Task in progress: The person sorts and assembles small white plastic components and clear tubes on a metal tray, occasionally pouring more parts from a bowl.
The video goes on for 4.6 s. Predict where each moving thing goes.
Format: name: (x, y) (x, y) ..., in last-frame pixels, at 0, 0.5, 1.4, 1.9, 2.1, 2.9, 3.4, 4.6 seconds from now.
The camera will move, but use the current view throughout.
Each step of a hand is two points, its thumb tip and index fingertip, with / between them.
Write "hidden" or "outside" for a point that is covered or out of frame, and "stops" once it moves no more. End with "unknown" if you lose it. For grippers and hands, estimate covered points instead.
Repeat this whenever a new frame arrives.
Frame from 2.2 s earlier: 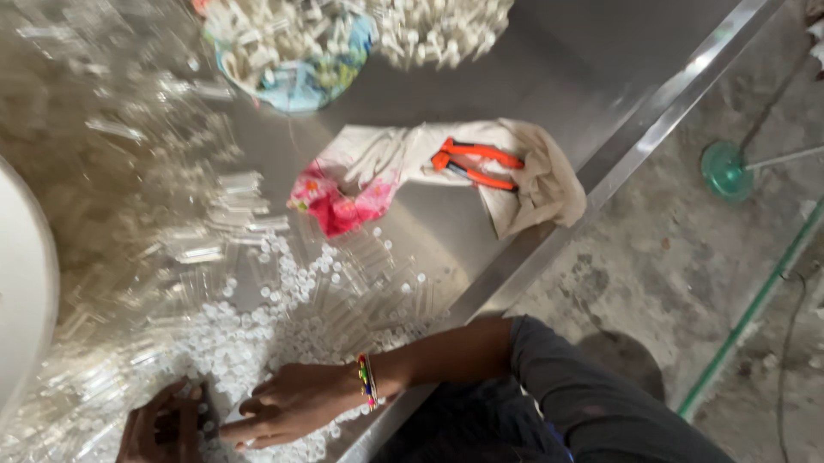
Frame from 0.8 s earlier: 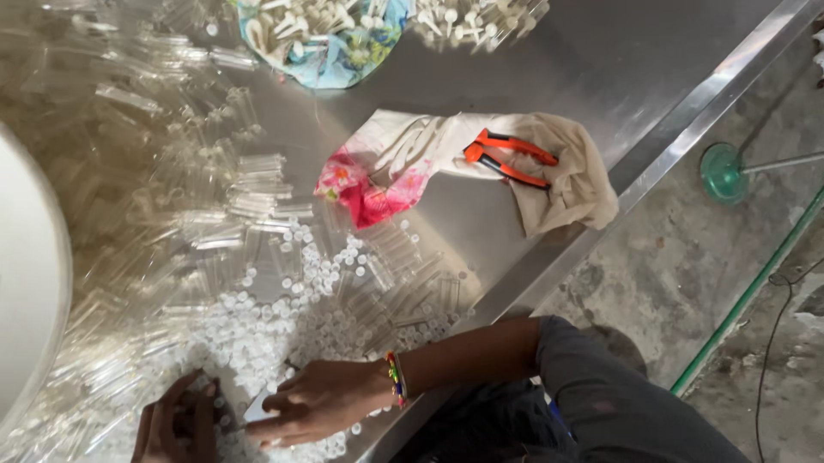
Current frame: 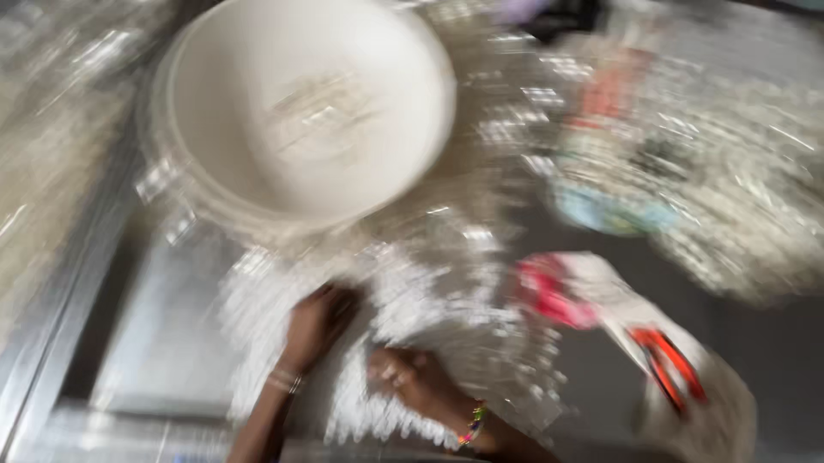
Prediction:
left hand: (350, 301)/(351, 288) (341, 280)/(339, 270) (343, 282)/(347, 271) (330, 270)/(326, 264) (345, 271)/(342, 265) (339, 272)/(348, 265) (352, 278)/(350, 278) (353, 285)/(358, 282)
right hand: (367, 377)/(369, 360) (364, 349)/(365, 333) (350, 356)/(350, 332) (346, 344)/(346, 321) (348, 337)/(350, 314) (350, 336)/(351, 309) (352, 333)/(351, 303) outside

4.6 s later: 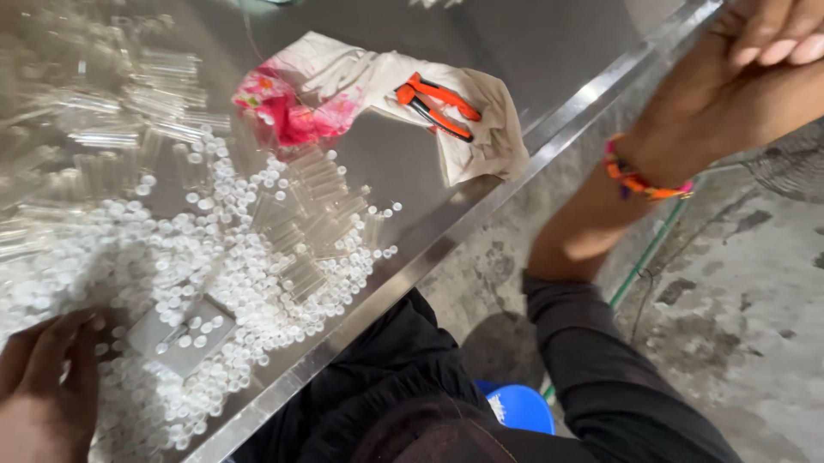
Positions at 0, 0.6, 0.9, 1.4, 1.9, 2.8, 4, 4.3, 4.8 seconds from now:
clear plastic tube: hidden hidden hidden hidden hidden (218, 248) (256, 277) (257, 275) (250, 269)
left hand: (86, 338)/(87, 330) (58, 359)/(68, 348) (128, 342)/(121, 325) (163, 355)/(160, 336) (181, 382)/(175, 368) (246, 385)/(240, 370) (263, 341)/(263, 321) (256, 344)/(258, 324) (248, 338)/(250, 320)
right hand: (665, 91)/(649, 94) (716, 78)/(697, 88) (474, 58)/(464, 67) (162, 208)/(123, 189) (189, 228)/(146, 208) (200, 254)/(172, 223) (243, 295)/(210, 285) (243, 293)/(208, 282) (238, 281)/(199, 275)

